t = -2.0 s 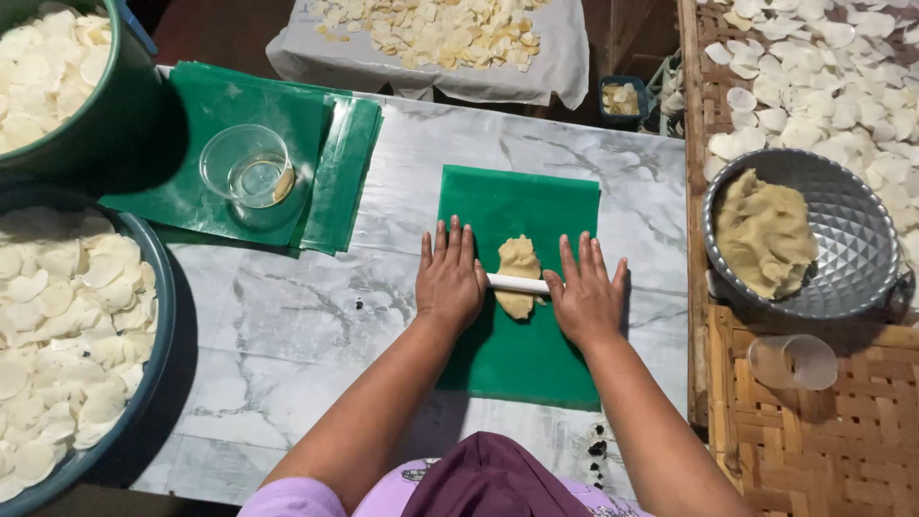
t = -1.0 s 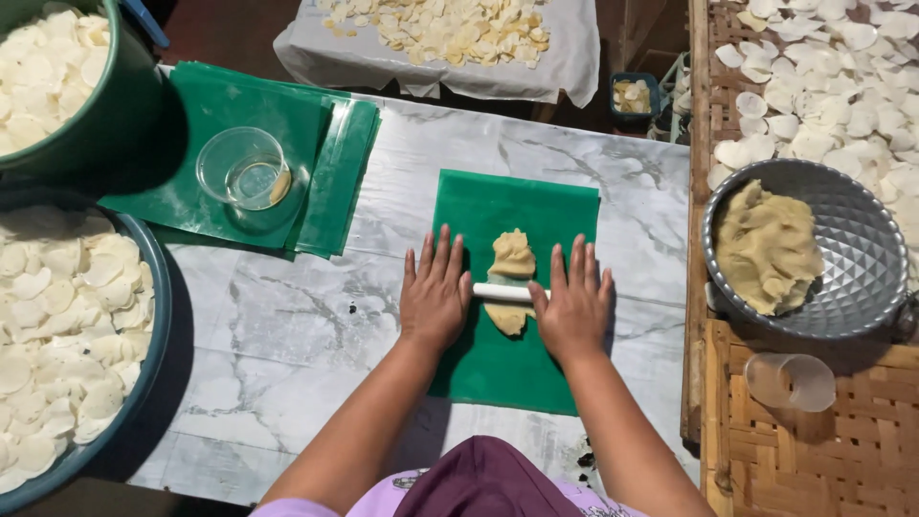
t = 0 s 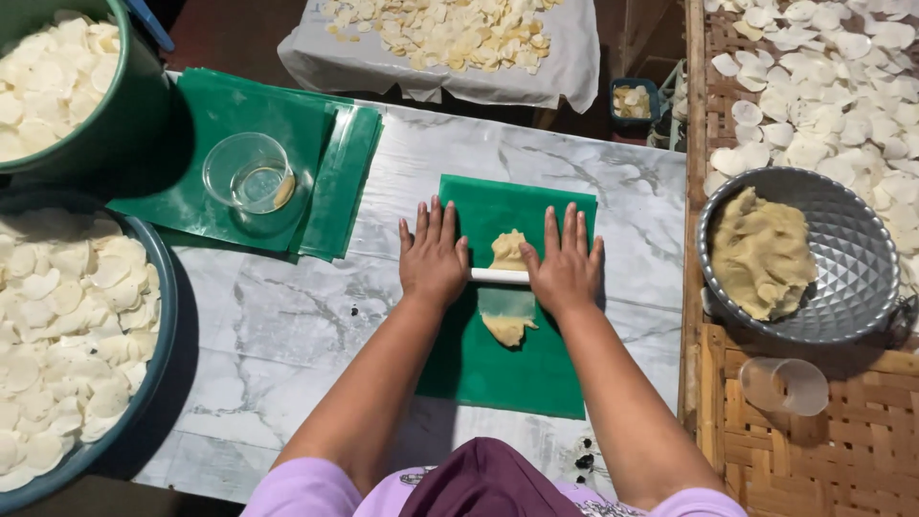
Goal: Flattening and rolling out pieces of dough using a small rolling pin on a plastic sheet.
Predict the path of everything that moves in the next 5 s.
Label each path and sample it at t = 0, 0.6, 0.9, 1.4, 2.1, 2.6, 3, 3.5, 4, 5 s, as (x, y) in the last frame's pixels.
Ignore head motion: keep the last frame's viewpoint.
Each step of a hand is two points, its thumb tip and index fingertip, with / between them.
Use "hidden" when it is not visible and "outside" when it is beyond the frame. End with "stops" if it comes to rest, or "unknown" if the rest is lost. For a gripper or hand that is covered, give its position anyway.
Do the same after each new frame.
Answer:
small white rolling pin: (501, 276) (512, 268) (508, 259) (504, 285) (542, 267) (508, 289) (511, 278) (510, 278) (505, 276) (501, 269)
left hand: (467, 243)/(452, 211) (469, 265)/(474, 249) (475, 249)/(469, 218) (470, 285)/(463, 245) (457, 269)/(458, 224) (475, 255)/(462, 222) (478, 245)/(467, 208) (483, 233)/(467, 198) (475, 243)/(463, 207) (460, 257)/(455, 217)
right hand: (521, 250)/(550, 214) (547, 287)/(552, 251) (530, 257)/(560, 221) (526, 297)/(552, 257) (595, 313)/(596, 290) (528, 268)/(553, 234) (536, 265)/(562, 280) (538, 252)/(555, 274) (538, 256)/(554, 229) (524, 269)/(552, 235)

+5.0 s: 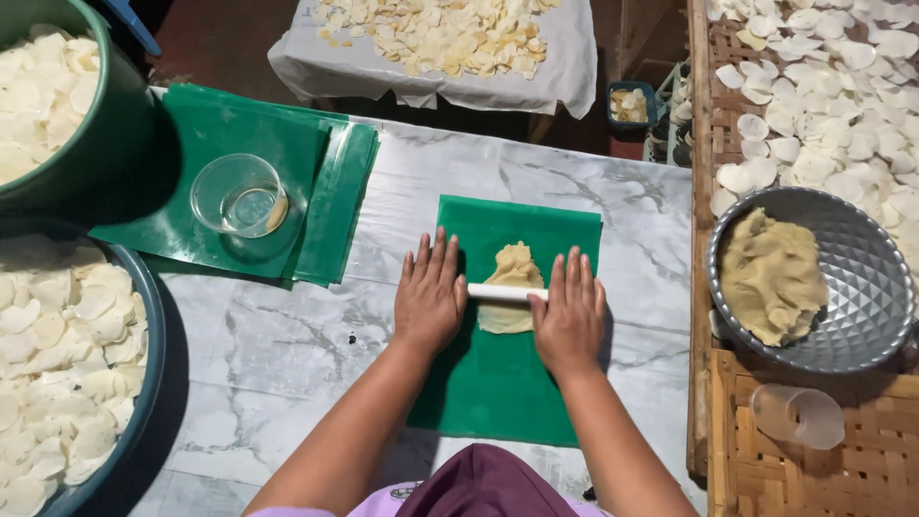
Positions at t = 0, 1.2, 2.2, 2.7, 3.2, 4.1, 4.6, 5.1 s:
small white rolling pin: (505, 293) (503, 284) (502, 279) (504, 320) (500, 274) (514, 252) (517, 263) (520, 280)
left hand: (462, 280)/(456, 238) (466, 258)/(455, 221) (470, 236)/(452, 197) (469, 325)/(456, 285) (469, 227)/(450, 193) (487, 234)/(483, 228) (485, 227)/(476, 190) (483, 255)/(476, 218)
right hand: (529, 293)/(557, 258) (530, 259)/(554, 225) (524, 238)/(557, 204) (523, 335)/(555, 293) (517, 230)/(549, 194) (544, 252)/(555, 234) (544, 239)/(575, 211) (539, 277)/(578, 245)

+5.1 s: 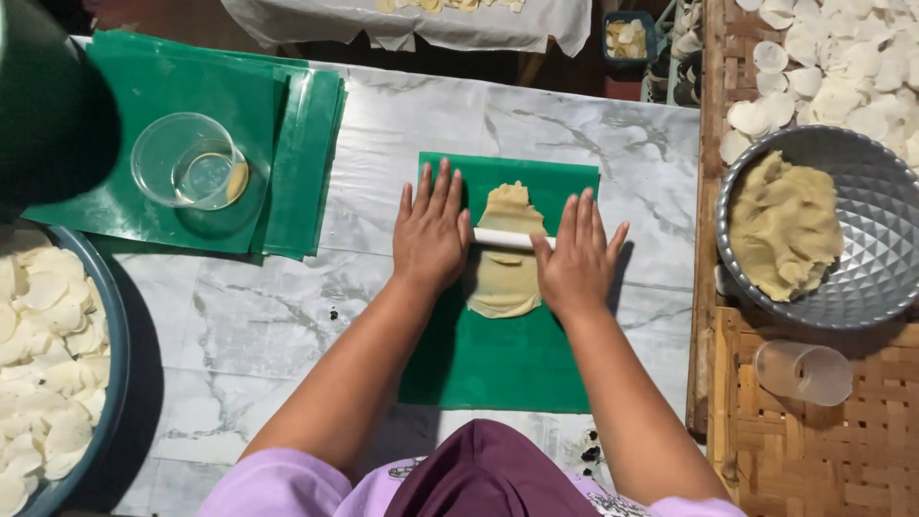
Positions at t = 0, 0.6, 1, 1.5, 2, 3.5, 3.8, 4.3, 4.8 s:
small white rolling pin: (510, 240) (513, 280) (506, 221) (508, 267) (502, 311) (506, 266) (506, 215) (489, 237) (508, 304)
left hand: (469, 214)/(459, 173) (466, 289)/(458, 246) (471, 162)/(451, 123) (465, 245)/(445, 202) (457, 307)/(441, 263) (468, 247)/(453, 202) (471, 137)/(449, 93) (496, 196)/(503, 178) (497, 214)/(502, 171)
right hand: (531, 235)/(572, 198) (525, 320)/(559, 276) (529, 176)/(562, 139) (550, 258)/(581, 223) (533, 317)/(574, 277) (538, 243)/(573, 201) (545, 139)/(582, 100) (518, 277)/(520, 248) (555, 327)/(549, 307)

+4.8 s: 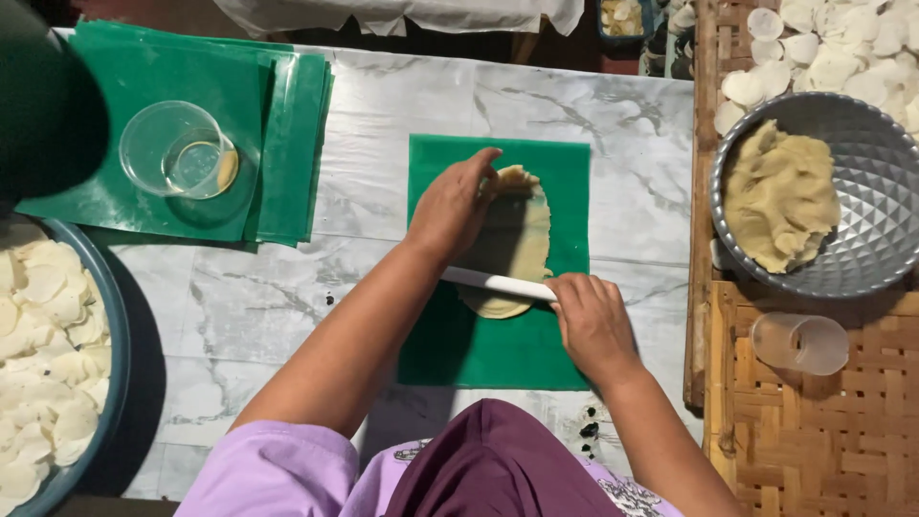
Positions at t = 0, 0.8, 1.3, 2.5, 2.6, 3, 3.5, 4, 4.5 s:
small white rolling pin: (505, 284) (504, 193) (505, 181) (504, 210) (502, 219) (496, 226) (496, 200) (498, 251) (499, 284)
left hand: (493, 195)/(496, 150) (462, 158)/(451, 121) (457, 132)/(436, 87) (461, 153)/(439, 116) (459, 185)/(440, 144) (446, 199)/(430, 159) (448, 128)/(425, 80) (449, 233)/(429, 195) (453, 269)/(445, 225)
right hand: (553, 306)/(546, 286) (535, 191)/(552, 151) (536, 145)/(565, 101) (542, 154)/(575, 126) (538, 186)/(572, 153) (528, 205)/(564, 165) (535, 138)/(561, 94) (540, 242)/(564, 205) (542, 270)/(559, 230)

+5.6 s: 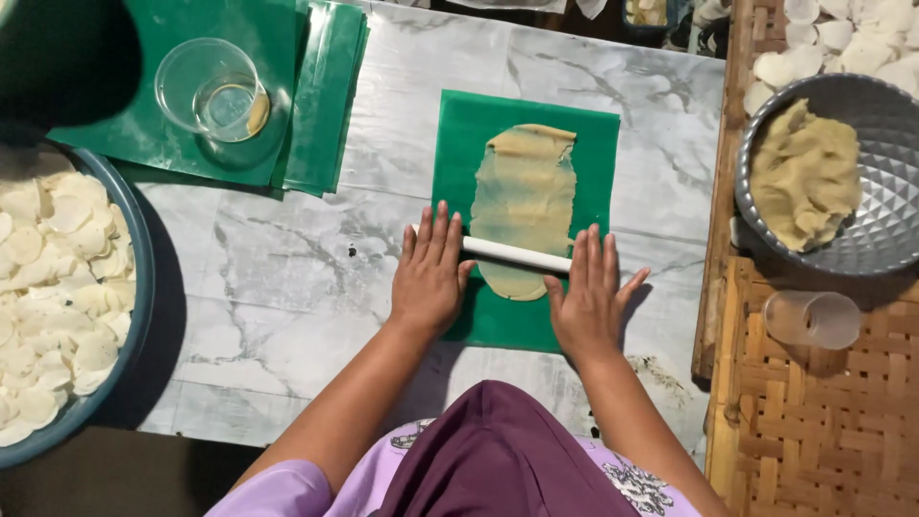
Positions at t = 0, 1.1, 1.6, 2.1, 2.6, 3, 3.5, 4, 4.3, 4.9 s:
small white rolling pin: (507, 253) (526, 157) (523, 153) (523, 178) (518, 204) (516, 241) (514, 272) (512, 288) (504, 329) (521, 206)
left hand: (476, 261)/(459, 216) (481, 162)/(494, 140) (492, 131)/(478, 87) (482, 132)/(467, 91) (490, 126)/(464, 83) (477, 230)/(471, 186) (476, 246)/(471, 201) (480, 253)/(469, 206) (454, 328)/(462, 304) (489, 188)/(478, 146)
right hand: (545, 275)/(580, 234) (571, 173)/(569, 142) (547, 154)/(585, 112) (569, 149)/(600, 112) (563, 150)/(604, 116) (556, 236)/(588, 196) (557, 253)/(575, 218) (552, 260)/(567, 221) (556, 347)/(548, 318) (553, 189)/(586, 146)

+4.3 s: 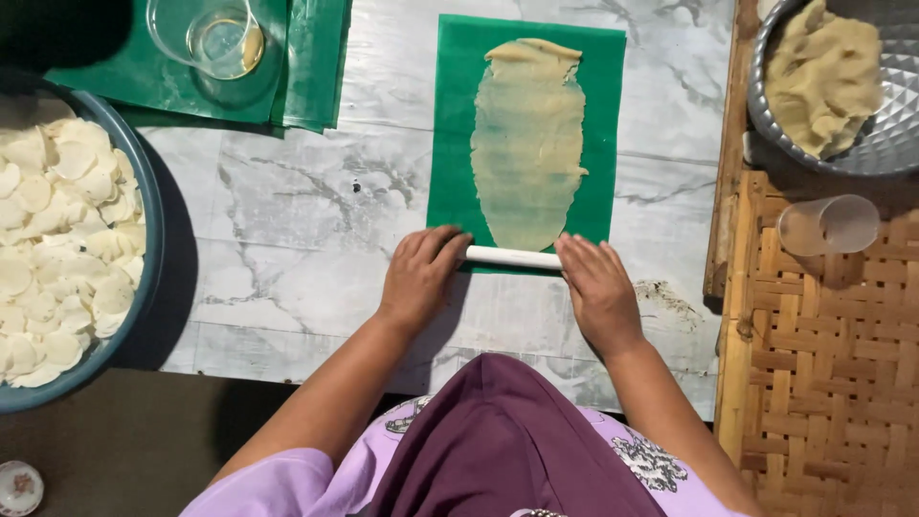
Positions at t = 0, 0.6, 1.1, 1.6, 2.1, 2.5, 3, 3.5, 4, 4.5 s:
small white rolling pin: (511, 257) (525, 129) (520, 84) (537, 47) (533, 47) (529, 70) (532, 106) (523, 159) (515, 194) (524, 240)
left hand: (461, 260)/(468, 235) (491, 111)/(477, 68) (493, 80)/(479, 33) (504, 31)/outside (495, 35)/outside (490, 2)/outside (482, 54)/(461, 1) (480, 158)/(475, 110) (479, 160)/(474, 113) (490, 243)/(504, 213)
right hand: (564, 273)/(555, 243) (557, 109)/(590, 60) (542, 114)/(556, 86) (563, 56)/(590, 13) (559, 60)/(593, 8) (574, 7)/outside (582, 60)/(624, 23) (549, 176)/(581, 124) (544, 178)/(560, 134) (576, 274)/(575, 246)

